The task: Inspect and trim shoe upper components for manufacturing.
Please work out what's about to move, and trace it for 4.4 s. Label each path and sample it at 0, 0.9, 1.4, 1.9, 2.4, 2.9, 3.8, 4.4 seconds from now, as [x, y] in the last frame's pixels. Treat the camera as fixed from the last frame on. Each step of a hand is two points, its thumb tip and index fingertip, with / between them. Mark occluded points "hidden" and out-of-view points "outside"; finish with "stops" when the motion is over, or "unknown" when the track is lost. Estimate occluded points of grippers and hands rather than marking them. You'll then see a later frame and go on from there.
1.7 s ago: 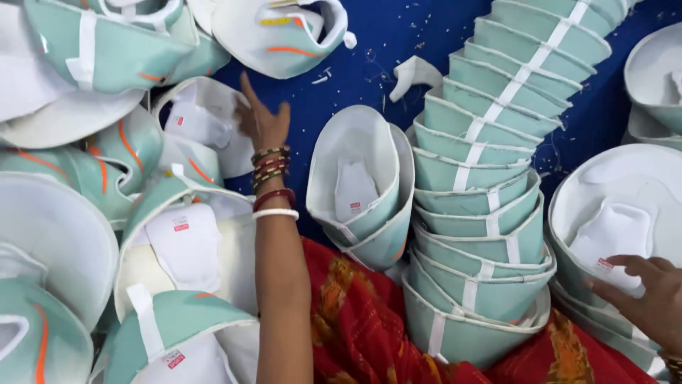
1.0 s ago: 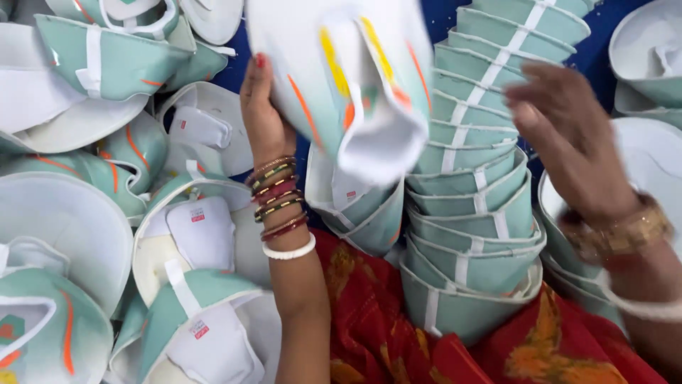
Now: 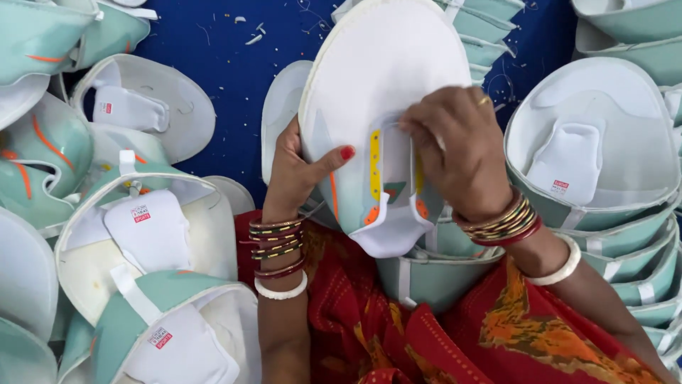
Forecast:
mint and white shoe upper: [384, 123] [348, 142] [335, 129] [356, 145] [366, 154] [371, 160] [331, 153] [331, 153]
black scissors: hidden hidden hidden hidden hidden hidden [558, 146] [350, 168]
left hand: [350, 153]/[333, 108] [309, 127]/[305, 113] [299, 114]/[287, 99] [306, 125]/[290, 118] [325, 133]/[301, 105] [329, 132]/[309, 103] [444, 180]/[426, 117] [312, 159]/[344, 142]
right hand: [414, 129]/[416, 116] [532, 209]/[541, 174] [506, 255]/[499, 226] [480, 230]/[477, 212] [489, 212]/[486, 199] [545, 222]/[542, 216] [660, 237]/[643, 212] [381, 210]/[375, 187]

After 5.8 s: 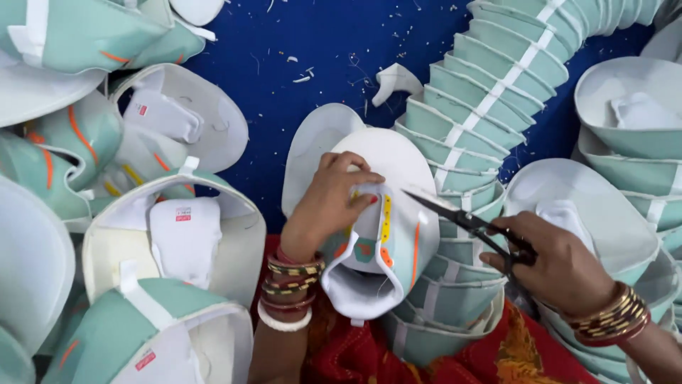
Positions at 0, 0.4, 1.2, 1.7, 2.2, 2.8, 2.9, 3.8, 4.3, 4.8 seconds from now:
mint and white shoe upper: [378, 219] [380, 218] [385, 215] [381, 209] [381, 209] [367, 186] [350, 168] [426, 163] [428, 171] [432, 175]
black scissors: [469, 222] [442, 215] [439, 214] [476, 190] [502, 223] [485, 244] [482, 244] [517, 320] stops
left hand: [370, 196]/[378, 178] [371, 188]/[375, 188] [365, 185]/[369, 180] [359, 205]/[346, 186] [259, 177]/[219, 149] [323, 198]/[296, 131] [306, 190]/[283, 122] [352, 175]/[341, 129] [341, 196]/[363, 174] [335, 178]/[364, 148]
right hand: [481, 259]/[495, 225] [476, 251]/[471, 218] [459, 254]/[467, 219] [466, 234]/[482, 208] [485, 259]/[504, 238] [487, 278]/[496, 241] [489, 285]/[496, 246] [498, 185]/[495, 172] [409, 299]/[406, 275] [467, 267]/[475, 253]

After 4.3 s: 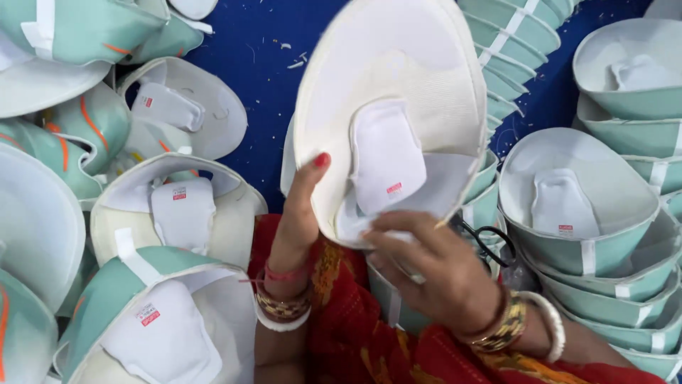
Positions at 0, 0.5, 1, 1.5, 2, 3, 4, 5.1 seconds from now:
mint and white shoe upper: [389, 123] [396, 129] [423, 186] [419, 193] [382, 154] [413, 140] [360, 158] [306, 85]
left hand: [322, 164]/[346, 144] [311, 145]/[342, 117] [343, 175]/[371, 159] [356, 170]/[376, 158] [297, 138]/[321, 128] [286, 138]/[319, 121] [302, 157]/[284, 115] [180, 174]/[123, 155]
right hand: [384, 252]/[377, 227] [444, 221]/[449, 205] [504, 184]/[521, 136] [495, 171]/[496, 144] [394, 266]/[384, 239] [501, 229]/[483, 202] [391, 269]/[387, 255] [315, 162]/[311, 155]

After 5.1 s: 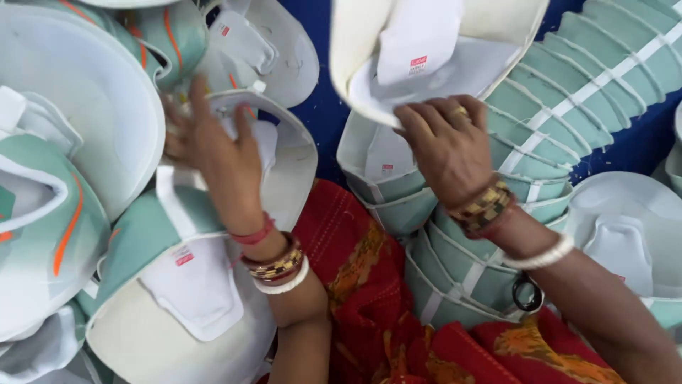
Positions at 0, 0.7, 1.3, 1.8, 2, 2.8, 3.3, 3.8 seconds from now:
mint and white shoe upper: [432, 48] [431, 102] stops
mint and white shoe upper: [250, 155] [415, 90] [486, 133] [478, 146] [480, 151] [492, 177] [496, 190] [479, 185]
left hand: [257, 108]/[208, 72] [358, 150]/[370, 153] [402, 118]/[402, 80] [415, 151]/[414, 117] [419, 148]/[417, 114] [395, 151]/[421, 130] [425, 151]/[438, 139] [465, 138]/[457, 83]
right hand: [397, 135]/[394, 126] [527, 132]/[438, 148] [602, 189]/[551, 150] [532, 195]/[531, 162] [534, 195]/[531, 162] [545, 225]/[589, 181] [561, 200]/[592, 165] [492, 216]/[542, 172]

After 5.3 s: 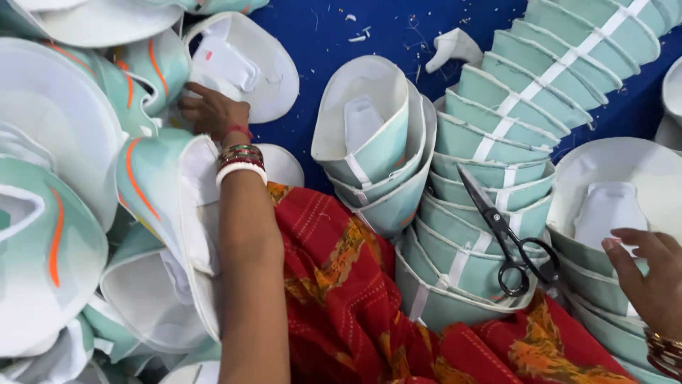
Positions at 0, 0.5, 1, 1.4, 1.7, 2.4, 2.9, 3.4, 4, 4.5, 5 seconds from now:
mint and white shoe upper: [616, 208] [643, 223] [643, 223] [643, 223] [643, 223] [643, 223] [643, 223] [643, 223] [643, 223] [643, 223] hidden
mint and white shoe upper: [186, 115] [215, 89] [421, 106] [449, 167] [443, 163] [430, 153] [441, 129] [519, 108] [452, 175] [439, 180] [606, 135]
left hand: [241, 106]/[183, 88] [247, 103]/[191, 65] [382, 187]/[344, 97] [385, 170]/[395, 148] [384, 157]/[394, 141] [335, 110]/[369, 108] [350, 121]/[374, 115] [349, 125]/[361, 120] [375, 168]/[393, 162] [369, 150]/[385, 147] [232, 112]/[196, 73]
right hand: [608, 242]/[621, 239] [518, 202]/[523, 179] [481, 141]/[470, 123] [537, 162]/[507, 146] [534, 158]/[513, 148] [517, 184]/[499, 162] [559, 141]/[510, 120] [582, 155]/[550, 121] [518, 188]/[557, 124] [502, 181]/[537, 131] [565, 228]/[559, 218]

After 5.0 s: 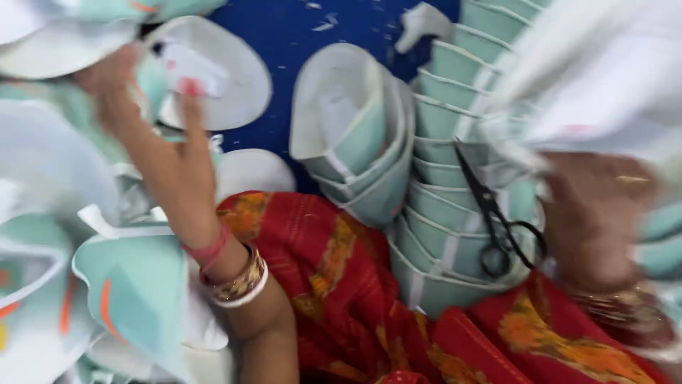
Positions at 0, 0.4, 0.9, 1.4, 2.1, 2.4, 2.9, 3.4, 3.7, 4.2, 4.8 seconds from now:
mint and white shoe upper: [591, 91] [596, 151] [678, 148] stops
mint and white shoe upper: [51, 165] outside [114, 152] [403, 153] [534, 85] [519, 86] [510, 93] [502, 89] [422, 106] [436, 120] [458, 102]
black scissors: [492, 208] [492, 208] [492, 208] [492, 208] [492, 208] [492, 208] [492, 208] [492, 208] [492, 208] [487, 202] [561, 159]
mint and white shoe upper: hidden hidden hidden [114, 176] [175, 129] stops
mint and white shoe upper: hidden hidden hidden [292, 36] [329, 58] stops
left hand: [211, 103]/[169, 66] [88, 136]/outside [112, 229]/[30, 252] [297, 100]/[288, 60] [293, 66]/[291, 60] [352, 91]/[366, 105] [342, 99]/[351, 67] [316, 73]/[331, 91] [273, 69]/[303, 91] [336, 66]/[361, 96] [379, 75]/[407, 76]
right hand: [558, 189]/[551, 180] [582, 216]/[591, 206] [487, 192]/[500, 158] [491, 135]/[481, 101] [632, 90]/[575, 66] [612, 95]/[557, 74] [615, 103]/[563, 79] [586, 101]/[541, 77] [510, 195]/[529, 167] [512, 251]/[512, 201] [586, 216]/[620, 170]

